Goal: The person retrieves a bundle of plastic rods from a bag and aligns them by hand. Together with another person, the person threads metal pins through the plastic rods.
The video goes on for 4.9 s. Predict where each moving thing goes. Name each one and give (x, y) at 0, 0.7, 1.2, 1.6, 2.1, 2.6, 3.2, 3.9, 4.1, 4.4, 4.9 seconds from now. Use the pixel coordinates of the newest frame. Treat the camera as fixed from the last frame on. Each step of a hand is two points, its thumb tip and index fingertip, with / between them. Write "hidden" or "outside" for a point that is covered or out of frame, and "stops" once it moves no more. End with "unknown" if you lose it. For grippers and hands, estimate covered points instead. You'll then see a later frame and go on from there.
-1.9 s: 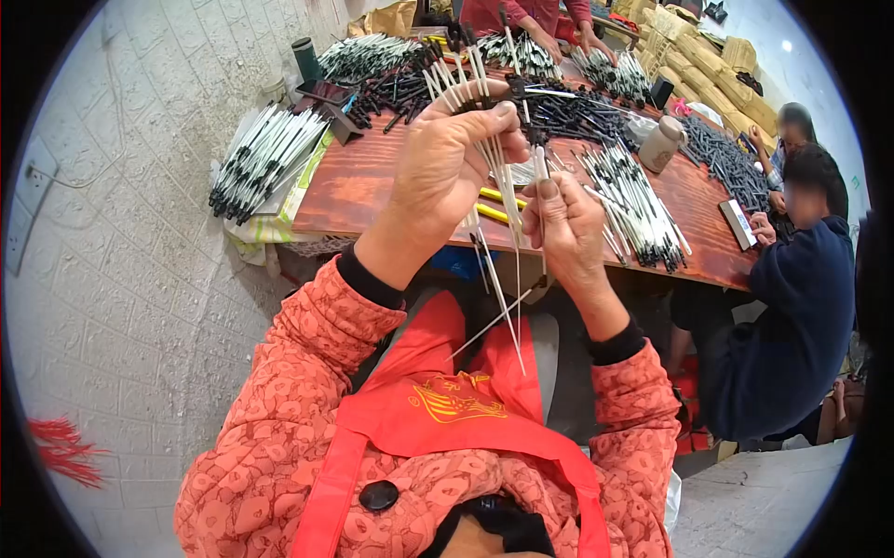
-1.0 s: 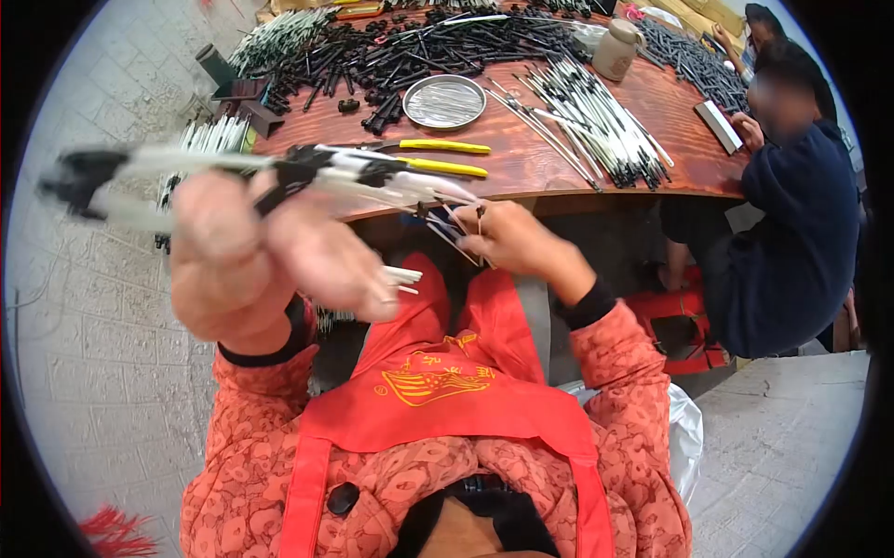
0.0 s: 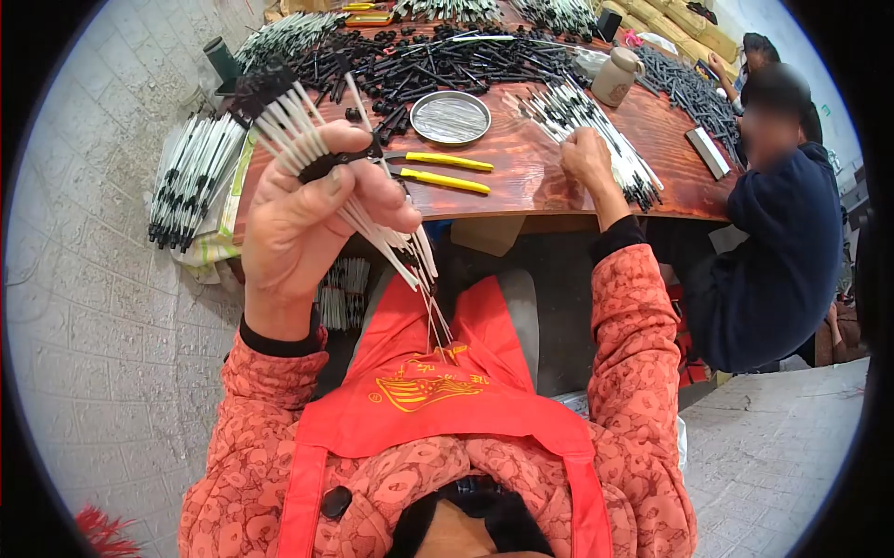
bundle of white plastic rods with black joints: (349, 195) (397, 182) (393, 181) (388, 173) (420, 190) (408, 174) (425, 191) (465, 269) (476, 295) (430, 252) (389, 280)
hinged white plastic rod: (552, 133) (562, 128) (560, 167) (586, 195) (491, 269) (489, 219) (485, 229) (527, 188) (524, 204) hidden hidden
left hand: (325, 174)/(360, 127) (387, 155)/(419, 119) (385, 144)/(414, 114) (387, 129)/(403, 107) (447, 146)/(446, 119) (414, 129)/(431, 100) (421, 151)/(459, 123) (457, 154)/(515, 104) (400, 137)/(494, 74) (393, 210)/(481, 138) (386, 325)/(381, 310)
right hand: (570, 141)/(570, 145) (573, 150)/(572, 153) (586, 153)/(576, 158) (585, 190)/(565, 192) (493, 221)/(479, 219) (475, 226)/(458, 220) (474, 248)/(480, 238) (515, 201)/(529, 185) (485, 246)/(489, 204) (414, 334)/(408, 265) (414, 294)/(418, 285)

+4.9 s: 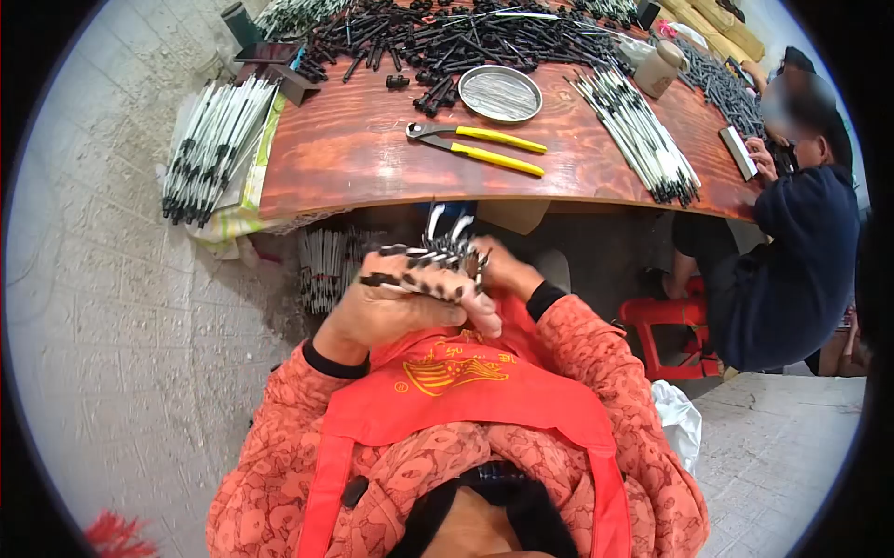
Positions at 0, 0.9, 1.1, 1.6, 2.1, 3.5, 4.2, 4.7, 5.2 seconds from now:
bundle of white plastic rods with black joints: (440, 262) (461, 181) (484, 188) (483, 181) (476, 169) (473, 160) (465, 161) stops
thin metal pin: hidden hidden hidden hidden (515, 73) (502, 82) (481, 78) (478, 81) (474, 81)
left hand: (459, 318)/(457, 302) (486, 173)/(495, 160) (506, 184)/(513, 172) (503, 183)/(508, 167) (496, 164)/(509, 155) (494, 160)/(503, 150) (486, 163)/(498, 149) (490, 167)/(500, 151) (486, 173)/(500, 153)
right hand: (455, 275)/(458, 265) (508, 255)/(507, 256) (550, 137)/(547, 143) (498, 90)/(496, 85) (522, 74)/(518, 72) (538, 98)/(519, 79) (512, 111)/(501, 80) (507, 114)/(494, 77) (512, 105)/(492, 78)

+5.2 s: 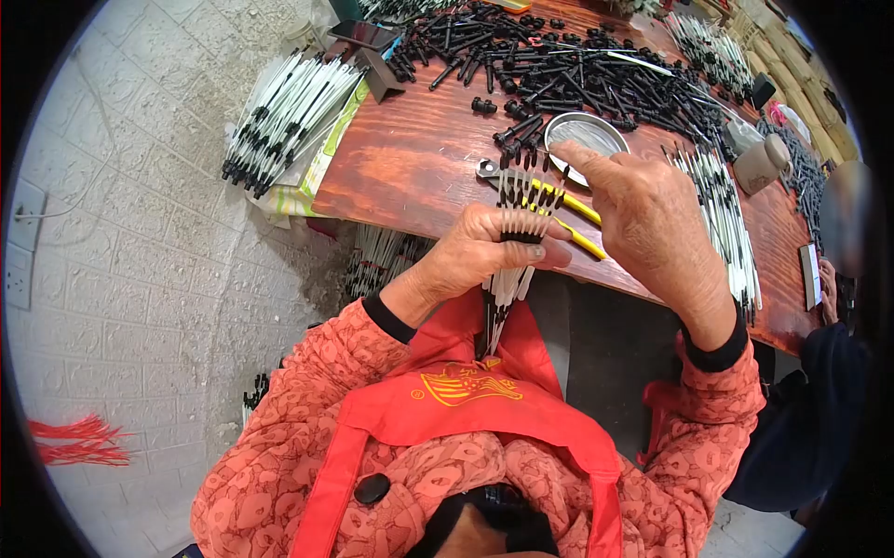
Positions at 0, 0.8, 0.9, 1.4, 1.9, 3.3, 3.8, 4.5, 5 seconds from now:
thin metal pin: (550, 153) (537, 153) (537, 154) (538, 162) (541, 163) (545, 171) (545, 171) (550, 173) (551, 177)
left hand: (537, 256)/(560, 236) (537, 256)/(559, 235) (537, 257)/(558, 236) (532, 262)/(556, 247) (535, 265)/(562, 247) (543, 267)/(569, 251) stops
right hand: (586, 195)/(572, 155) (563, 203)/(550, 149) (564, 206)/(549, 152) (585, 186)/(551, 154) (582, 184)/(548, 154) (569, 207)/(543, 161) (558, 207)/(538, 163) (568, 198)/(540, 159) (588, 197)/(541, 160)

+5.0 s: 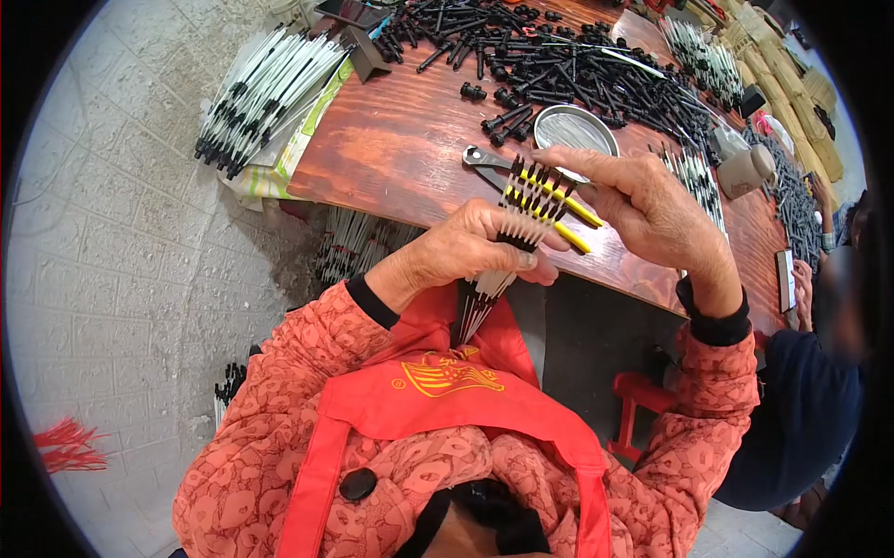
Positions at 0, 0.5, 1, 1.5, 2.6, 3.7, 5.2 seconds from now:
bundle of white plastic rods with black joints: (514, 244) (516, 248) (519, 248) (522, 246) stops
thin metal pin: (556, 170) (558, 173) (560, 176) (564, 171) (575, 160) (572, 165) (579, 169)
left hand: (536, 265)/(560, 248) (530, 272)/(558, 255) (533, 273)/(563, 255) (544, 268)/(572, 252) (557, 260)/(583, 242) (555, 270)/(580, 255) (546, 266)/(574, 253)
right hand: (590, 193)/(547, 153) (586, 192)/(546, 161) (587, 190)/(550, 161) (595, 195)/(557, 162) (607, 173)/(564, 144) (604, 180)/(559, 149) (608, 187)/(562, 161)

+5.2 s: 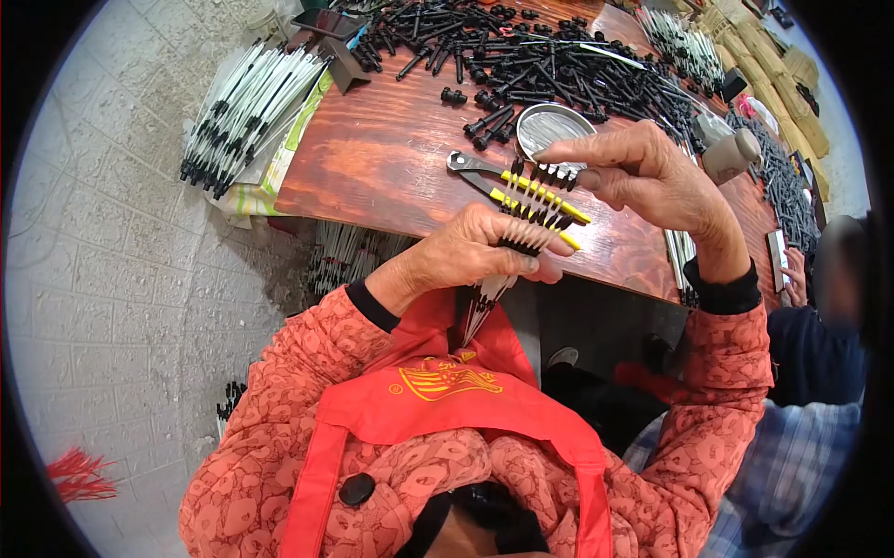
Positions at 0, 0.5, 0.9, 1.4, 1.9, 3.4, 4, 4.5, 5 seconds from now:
thin metal pin: (562, 170) (557, 165) (551, 160) (548, 162) (546, 160) (561, 170) (564, 179) stops
right hand: (592, 186)/(544, 163) (579, 181)/(536, 152) (573, 178)/(531, 141) (573, 180)/(534, 145) (573, 182)/(530, 143) (592, 185)/(570, 157) (601, 207)/(560, 176) (623, 212)/(561, 169) (629, 214)/(562, 173)

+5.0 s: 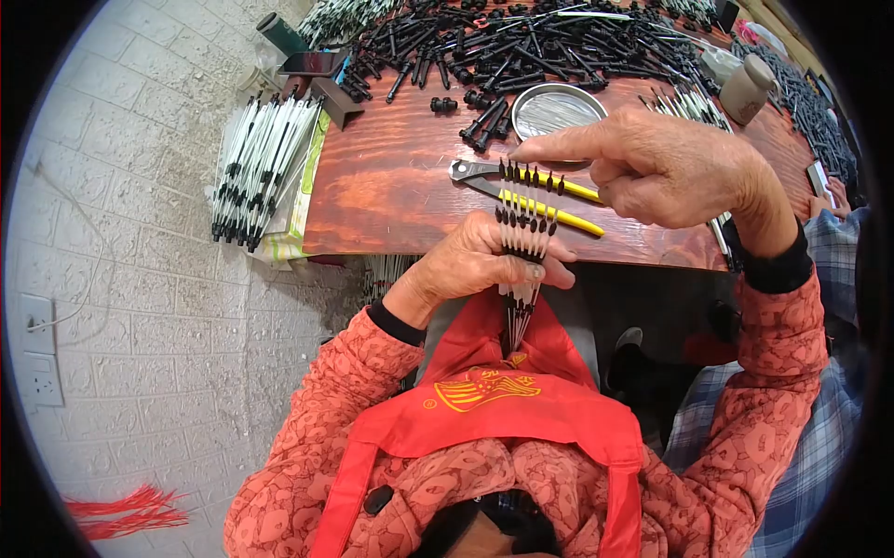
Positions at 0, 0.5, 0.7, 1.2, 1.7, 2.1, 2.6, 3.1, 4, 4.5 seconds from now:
bundle of white plastic rods with black joints: (522, 255) (526, 250) (527, 250) (531, 247) (505, 257) (478, 242) (489, 218) (485, 236) stops
thin metal pin: hidden hidden hidden hidden hidden (550, 131) (556, 113) (552, 157) (504, 151) (495, 151)
left hand: (531, 277)/(562, 255) (536, 269)/(564, 248) (536, 271)/(565, 251) (553, 265)/(582, 240) (528, 269)/(548, 260) (503, 253)/(523, 239) (512, 231)/(533, 212) (510, 228)/(531, 181) (508, 226)/(527, 180) (504, 235)/(527, 188)
right hand: (620, 192)/(533, 165) (599, 171)/(540, 139) (586, 170)/(540, 139) (577, 156)/(564, 148) (567, 117)/(572, 118) (561, 124)/(562, 116) (561, 110)/(562, 109) (583, 167)/(565, 150) (581, 181)/(531, 144) (559, 167)/(523, 150)

